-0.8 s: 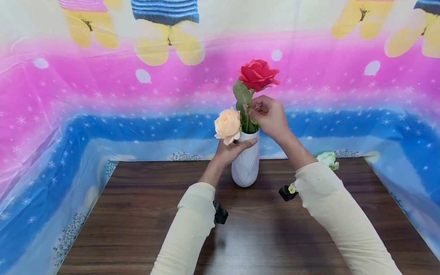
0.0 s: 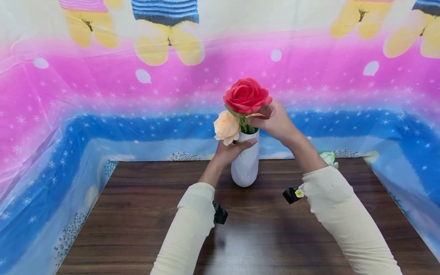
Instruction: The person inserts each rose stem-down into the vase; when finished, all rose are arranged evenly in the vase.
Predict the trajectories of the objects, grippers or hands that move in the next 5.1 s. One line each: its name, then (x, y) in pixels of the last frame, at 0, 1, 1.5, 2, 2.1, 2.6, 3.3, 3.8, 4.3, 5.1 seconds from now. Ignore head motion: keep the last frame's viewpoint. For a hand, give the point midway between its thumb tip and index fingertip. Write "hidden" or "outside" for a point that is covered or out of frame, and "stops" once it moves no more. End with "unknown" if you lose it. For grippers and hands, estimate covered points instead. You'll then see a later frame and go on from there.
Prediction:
red rose: (247, 97) (256, 100) stops
pale green rose: (329, 160) (329, 160) (329, 160) (329, 160) (329, 160) (329, 160) (326, 162) (327, 162) (328, 160) (323, 139)
right hand: (240, 112) (244, 113) (263, 131) (308, 164) (317, 166) (330, 175) (327, 186) (329, 186) (327, 185) (311, 169)

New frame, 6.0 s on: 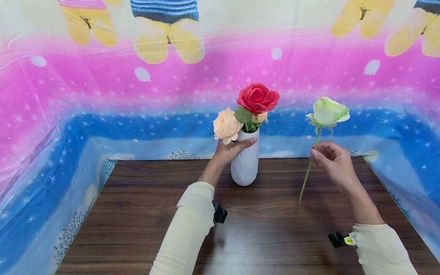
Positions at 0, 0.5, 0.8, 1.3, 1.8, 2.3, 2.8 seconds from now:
pale green rose: (329, 113) (335, 94) (353, 84) (406, 74) (399, 59) (357, 63) (312, 76)
right hand: (302, 150) (304, 135) (307, 127) (320, 107) (310, 92) (289, 98) (268, 109)

